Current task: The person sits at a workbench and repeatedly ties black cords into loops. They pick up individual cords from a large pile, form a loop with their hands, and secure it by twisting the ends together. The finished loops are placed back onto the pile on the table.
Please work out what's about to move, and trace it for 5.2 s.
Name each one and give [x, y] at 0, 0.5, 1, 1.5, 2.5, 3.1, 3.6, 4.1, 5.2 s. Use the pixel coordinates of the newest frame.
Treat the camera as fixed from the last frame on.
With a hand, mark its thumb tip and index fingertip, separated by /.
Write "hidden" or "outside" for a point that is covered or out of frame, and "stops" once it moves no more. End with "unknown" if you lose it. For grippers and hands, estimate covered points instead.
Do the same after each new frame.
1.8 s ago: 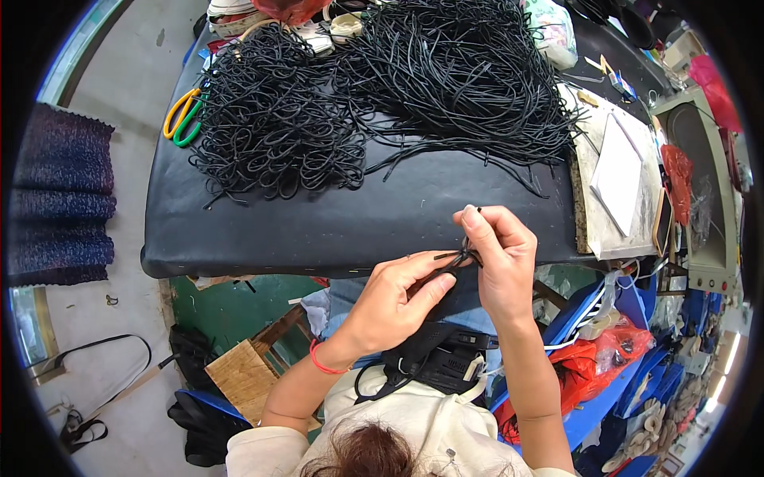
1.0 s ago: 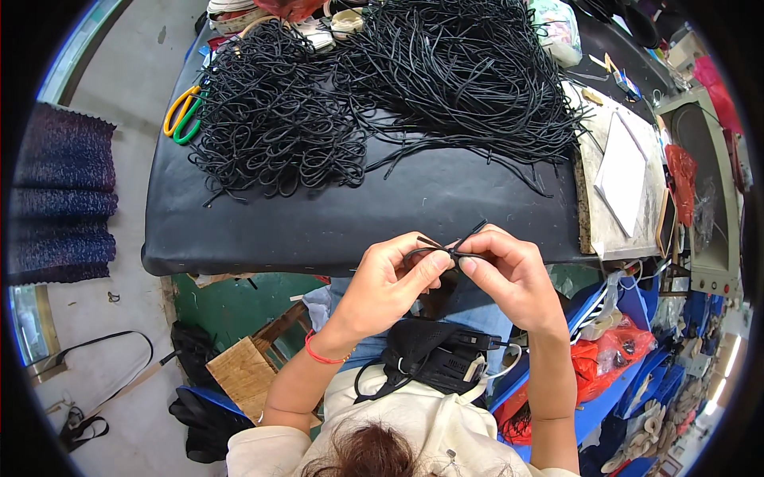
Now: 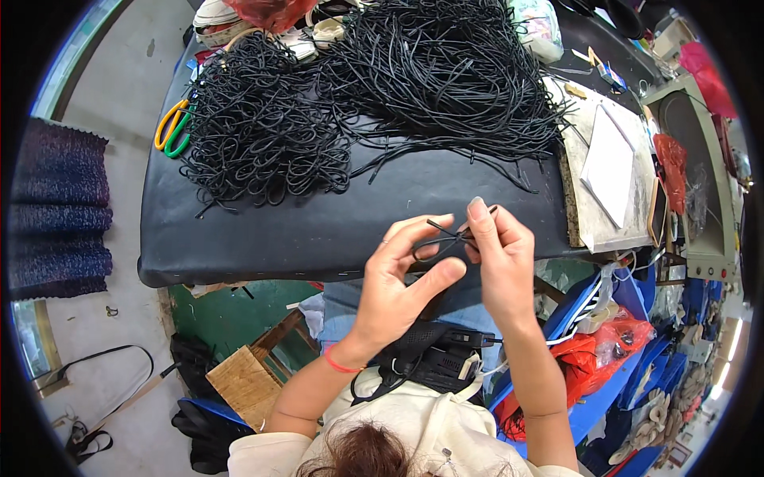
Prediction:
black cord: [457, 237] [448, 254] [454, 261] [446, 236] [440, 244] [438, 238] [431, 231] [446, 237] hidden
left hand: [452, 253]/[448, 229] [456, 247]/[466, 245] [455, 266]/[462, 256] [435, 242]/[440, 229] [431, 251]/[434, 240] [431, 243]/[435, 233] [417, 230]/[426, 224] [385, 209]/[430, 224] [398, 192]/[406, 174]
right hand: [479, 204]/[470, 238] [464, 225]/[445, 227] [461, 213]/[446, 239] [455, 245]/[452, 240] [450, 257]/[448, 248] [461, 237]/[450, 236] [482, 220]/[456, 229] [485, 209]/[451, 232] [449, 194]/[453, 185]

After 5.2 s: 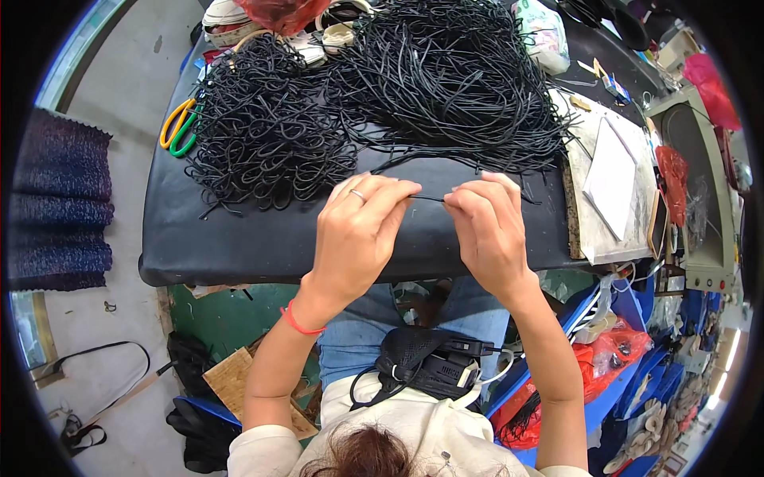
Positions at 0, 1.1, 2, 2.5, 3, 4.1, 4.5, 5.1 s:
black cord: [430, 199] [408, 219] [424, 233] [433, 238] [427, 240] [450, 267] stops
left hand: [403, 202]/[411, 184] [412, 226]/[420, 216] [417, 244]/[426, 237] [426, 250]/[437, 236] [419, 244]/[428, 228] [447, 282]/[443, 274] [449, 281]/[448, 276] [449, 282]/[448, 278]
right hand: [452, 205]/[457, 197] [434, 239]/[434, 222] [452, 239]/[455, 227] [451, 242]/[448, 235] [444, 276]/[430, 262] [445, 229]/[445, 238] [457, 215]/[459, 231] [459, 242]/[464, 269]

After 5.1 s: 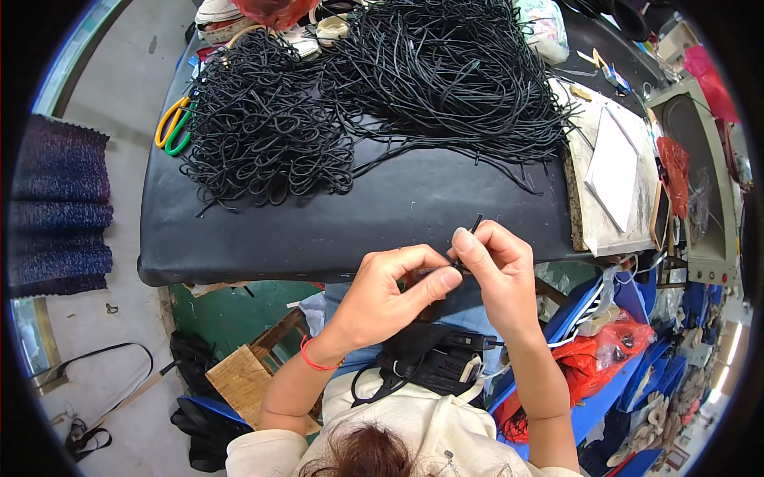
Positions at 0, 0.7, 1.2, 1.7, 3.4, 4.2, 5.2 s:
black cord: [457, 262] [473, 231] [453, 234] [459, 251] [454, 244] [366, 191] hidden
left hand: [451, 275]/[449, 272] [454, 263]/[451, 245] [453, 238]/[463, 240] unknown
right hand: [460, 233]/[465, 262] [486, 199]/[487, 238] [471, 217]/[453, 210] [472, 206]/[457, 234] [465, 243]/[464, 251] [464, 209]/[457, 207] [452, 184]/[446, 167]

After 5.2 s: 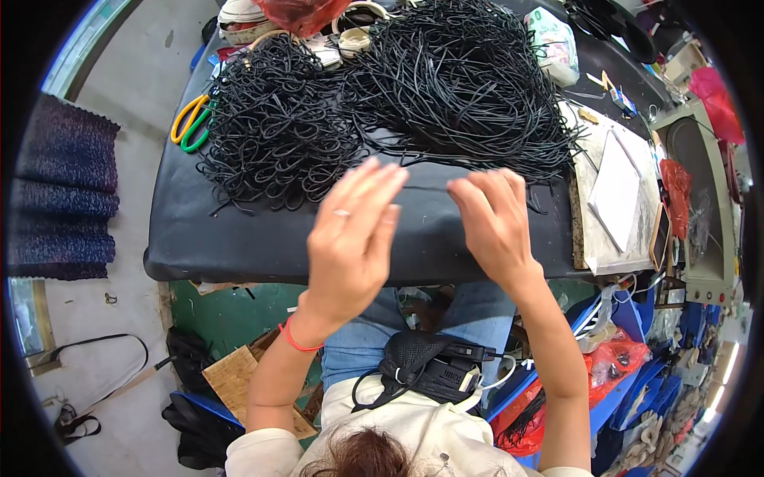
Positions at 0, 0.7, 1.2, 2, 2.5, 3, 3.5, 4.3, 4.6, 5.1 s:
black cord: [430, 188] [420, 210] [418, 228] [430, 235] [438, 240] [443, 268] [459, 267] [456, 269] [466, 267] [452, 253]
left hand: [390, 205]/[397, 179] [419, 221]/[430, 218] [410, 221]/[423, 224] [425, 244]/[436, 226] [431, 250]/[432, 234] [440, 278]/[440, 262] [454, 276]/[455, 276] [453, 283]/[454, 278] [459, 282]/[459, 274] [445, 255]/[450, 263]
right hand: [462, 201]/[457, 185] [447, 222]/[438, 204] [457, 242]/[457, 227] [454, 258]/[447, 245] [446, 252]/[450, 255] [449, 243]/[443, 243] [472, 225]/[469, 236] [462, 243]/[462, 263] [472, 228]/[473, 253] [463, 262]/[458, 256]

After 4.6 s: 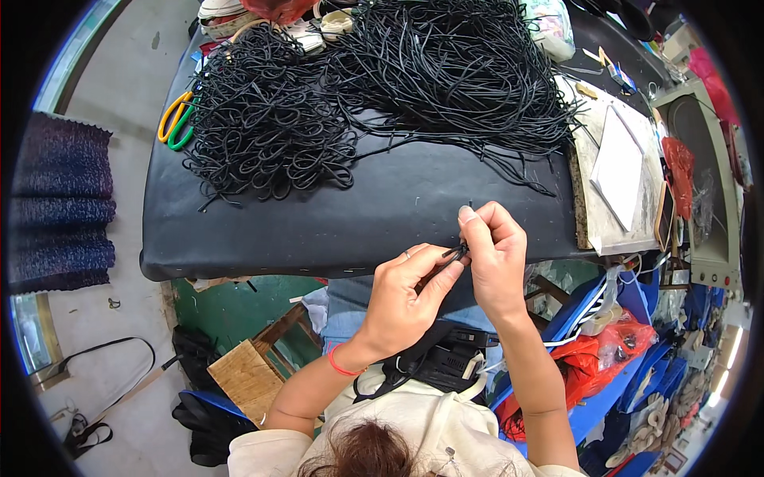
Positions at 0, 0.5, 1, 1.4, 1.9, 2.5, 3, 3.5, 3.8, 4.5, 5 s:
black cord: [462, 249] [446, 236] [439, 212] [447, 244] [449, 234] [456, 239] [455, 247] hidden hidden hidden hidden
black cord: hidden hidden hidden hidden hidden hidden hidden [430, 134] [437, 195] [421, 181] [411, 189]
left hand: [455, 266]/[455, 257] [438, 238]/[444, 247] [433, 218]/[446, 208] [440, 241]/[455, 238] [438, 238]/[449, 234] [451, 250]/[454, 234] [448, 258]/[452, 246] [268, 112]/[246, 96] [409, 212]/[415, 198] [409, 188]/[426, 181] [393, 187]/[409, 193]
right hand: [466, 209]/[469, 235] [457, 245]/[453, 239] [459, 247]/[458, 238] [464, 218]/[451, 223] [483, 203]/[462, 204] [463, 226]/[460, 228] [457, 223]/[457, 231] [436, 140]/[435, 134] [456, 194]/[458, 184] [445, 197]/[437, 185] [458, 206]/[457, 188]

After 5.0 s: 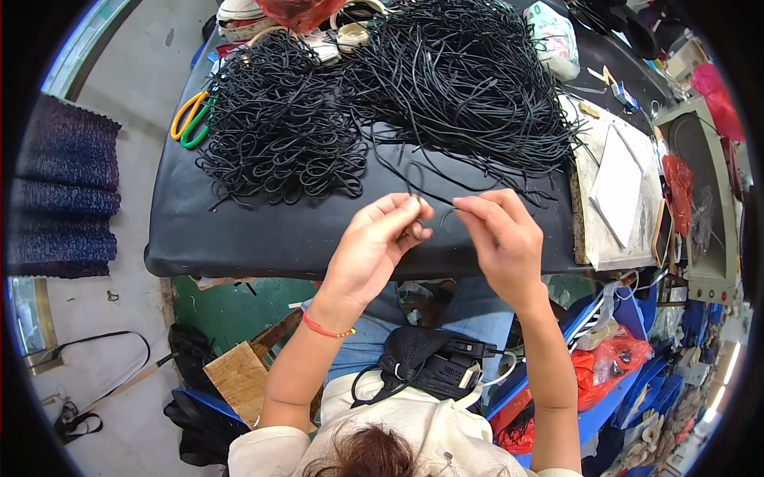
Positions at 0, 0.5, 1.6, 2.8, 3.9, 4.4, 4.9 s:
black cord: [420, 200] [418, 228] [437, 231] [434, 226] [449, 257] [442, 268] [455, 263]
left hand: [403, 198]/[418, 204] [406, 204]/[420, 208] [421, 234]/[429, 230] [427, 235]/[420, 221] [438, 274]/[442, 254] [437, 280]/[435, 269] [441, 284]/[450, 273]
right hand: [463, 218]/[463, 201] [450, 231]/[454, 220] [471, 233]/[465, 221] [440, 233]/[446, 236] [454, 219]/[452, 226] [443, 242]/[452, 265] [462, 223]/[464, 253]

